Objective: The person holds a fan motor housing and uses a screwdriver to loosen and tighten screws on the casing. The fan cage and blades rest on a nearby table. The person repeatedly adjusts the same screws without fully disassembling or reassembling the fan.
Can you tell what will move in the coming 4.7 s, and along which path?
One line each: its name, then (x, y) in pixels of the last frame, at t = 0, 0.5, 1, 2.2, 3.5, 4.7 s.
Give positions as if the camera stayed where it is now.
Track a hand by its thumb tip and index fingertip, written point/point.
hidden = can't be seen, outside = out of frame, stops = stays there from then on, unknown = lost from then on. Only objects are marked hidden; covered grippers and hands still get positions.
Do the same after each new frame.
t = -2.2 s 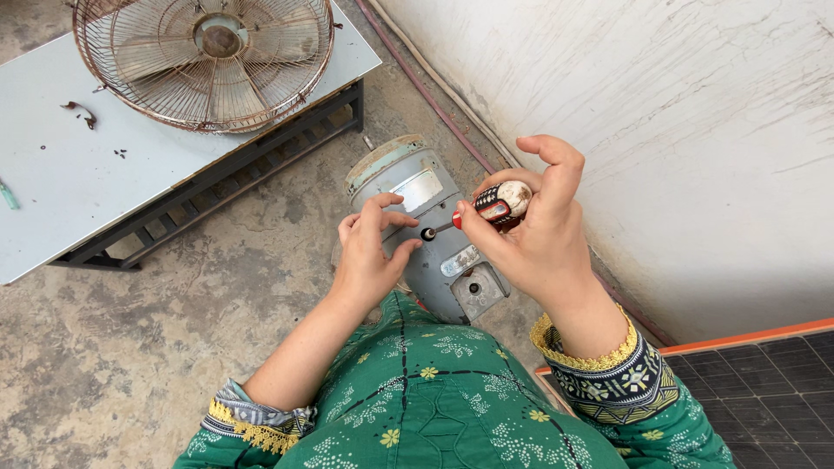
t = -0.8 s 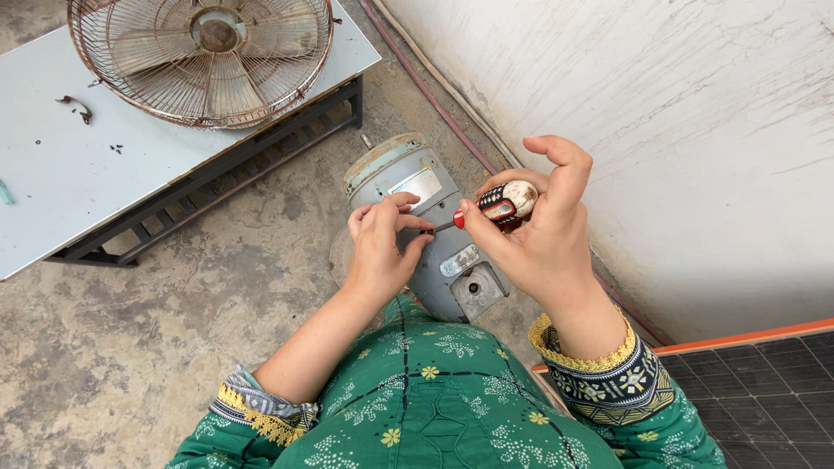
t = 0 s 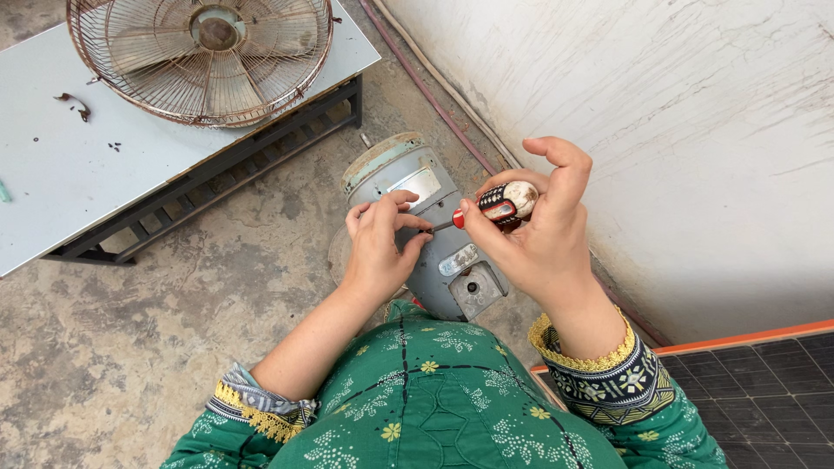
red, black and white screwdriver: (495, 207) (493, 208) (472, 215) (483, 227) (481, 228) (471, 234)
left hand: (425, 236)/(414, 200) (425, 235)/(414, 200) (426, 236)/(413, 199) (408, 227)/(396, 187) (408, 233)/(400, 191) (411, 241)/(397, 202)
right hand: (470, 202)/(530, 147) (467, 203)/(526, 150) (453, 229)/(481, 150) (471, 245)/(469, 173) (454, 241)/(478, 190) (444, 240)/(422, 178)

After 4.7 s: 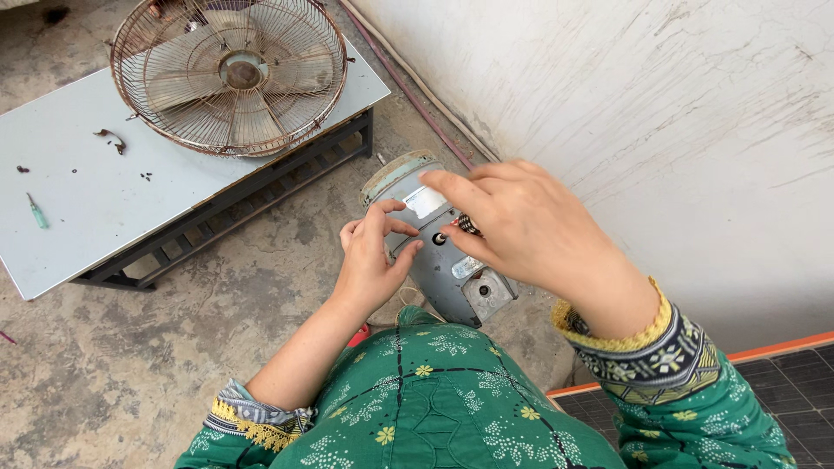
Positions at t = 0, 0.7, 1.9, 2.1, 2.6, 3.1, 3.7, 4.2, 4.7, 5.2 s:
red, black and white screwdriver: (467, 224) (477, 236) (472, 199) (471, 204) (464, 219) (456, 229) (447, 210) (439, 217) (451, 208) (439, 204)
right hand: (443, 232)/(421, 174) (443, 217)/(479, 201) (459, 197)/(489, 145) (461, 218)/(458, 145) (458, 260)/(434, 227) (445, 265)/(424, 203) (443, 220)/(420, 177) (428, 242)/(399, 185) (466, 216)/(421, 183) (417, 206)/(393, 162)

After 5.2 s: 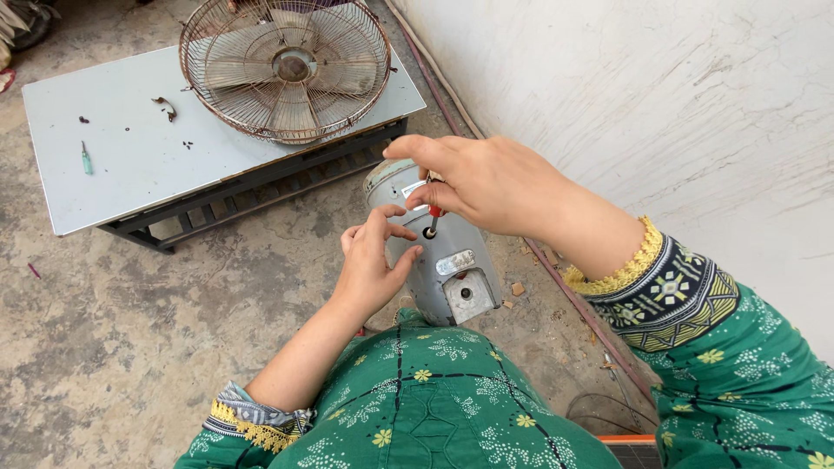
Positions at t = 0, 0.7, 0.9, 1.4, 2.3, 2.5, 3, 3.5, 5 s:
red, black and white screwdriver: (435, 202) (453, 210) (451, 211) (444, 228) (464, 222) (462, 216) (456, 231) (454, 223) (450, 222)
right hand: (414, 200)/(399, 154) (426, 219)/(420, 186) (415, 229)/(407, 172) (423, 259)/(464, 174) (421, 232)/(473, 180) (442, 233)/(476, 170) (422, 251)/(464, 171) (444, 242)/(455, 164) (438, 246)/(430, 181)

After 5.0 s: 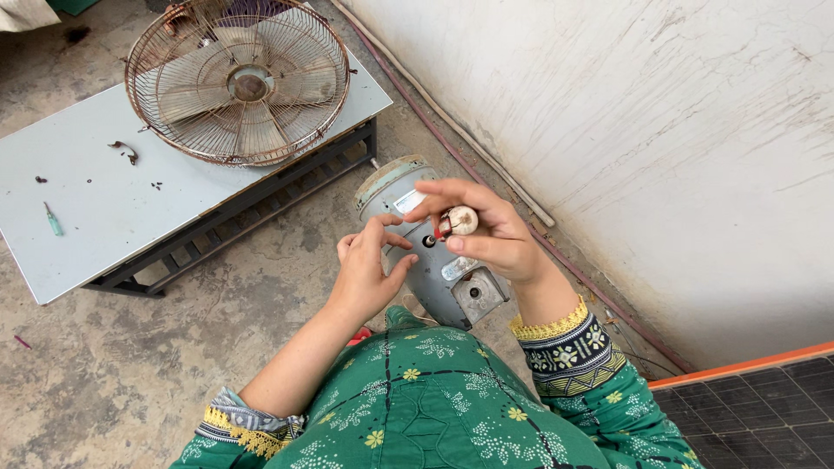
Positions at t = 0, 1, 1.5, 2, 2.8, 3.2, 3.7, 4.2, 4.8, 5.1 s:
red, black and white screwdriver: (455, 223) (460, 228) (468, 223) (457, 221) (456, 208) (456, 215) (463, 227) (448, 217) (461, 232) (450, 205)
right hand: (447, 249)/(427, 187) (455, 251)/(420, 200) (433, 211)/(452, 199) (433, 254)/(418, 216) (441, 225)/(452, 172) (444, 247)/(419, 185) (422, 218)/(453, 206) (443, 237)/(418, 201) (427, 224)/(449, 208) (441, 226)/(417, 172)

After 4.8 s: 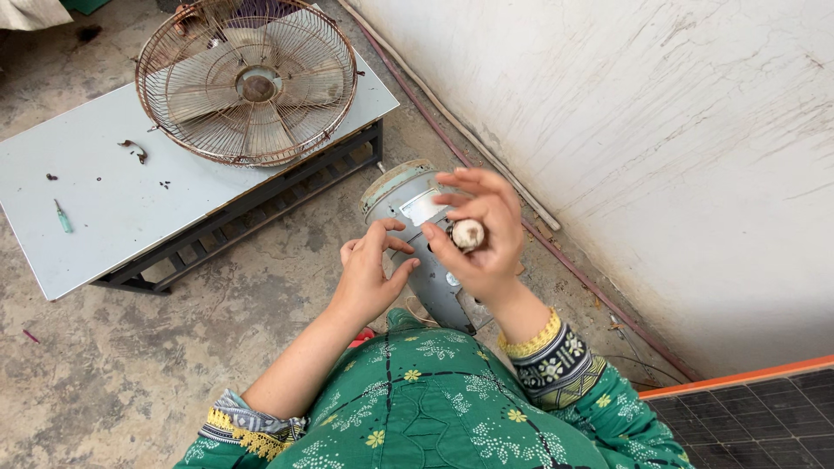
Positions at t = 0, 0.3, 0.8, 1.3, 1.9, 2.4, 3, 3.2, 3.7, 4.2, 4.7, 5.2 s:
red, black and white screwdriver: (463, 236) (452, 209) (478, 225) (443, 204) (448, 225) (450, 215) (466, 218) (458, 222) (452, 224) (450, 240) (453, 220) (462, 246)
left hand: (413, 264)/(400, 227) (413, 264)/(400, 227) (413, 264)/(400, 227) (413, 265)/(400, 228) (432, 265)/(413, 214) (440, 235)/(435, 201) (396, 232)/(352, 190) (392, 236)/(349, 198) (395, 239)/(354, 202) (402, 238)/(366, 203) stops
right hand: (429, 228)/(451, 212) (443, 230)/(419, 175) (433, 225)/(458, 203) (443, 222)/(426, 182) (414, 238)/(462, 211) (453, 232)/(452, 182) (433, 233)/(478, 206) (438, 247)/(456, 205) (473, 248)/(451, 233) (447, 262)/(453, 232) (443, 239)/(413, 220) (435, 236)/(448, 220)

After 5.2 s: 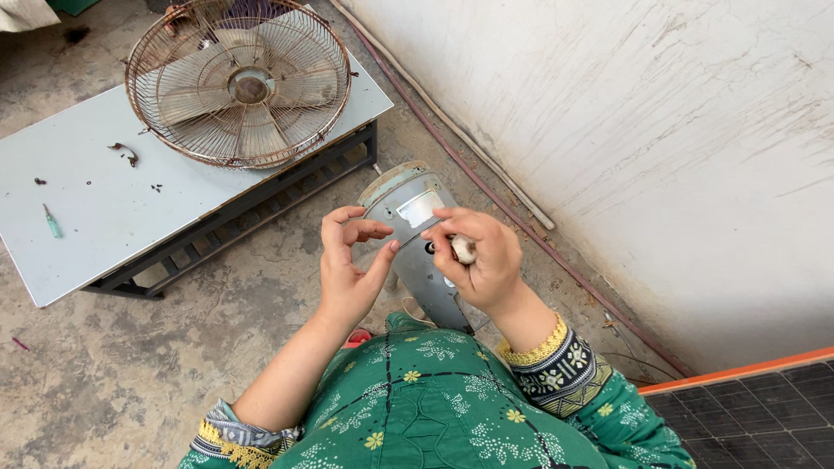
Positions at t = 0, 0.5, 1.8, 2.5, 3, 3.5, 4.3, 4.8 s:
red, black and white screwdriver: (460, 249) (472, 208) (463, 212) hidden hidden (441, 237) hidden hidden
right hand: (433, 239)/(445, 222) (455, 224)/(451, 169) (447, 228)/(447, 183) (458, 246)/(414, 265) (470, 237)/(404, 240) (453, 230)/(440, 177) (457, 251)/(422, 265) (446, 240)/(387, 213)

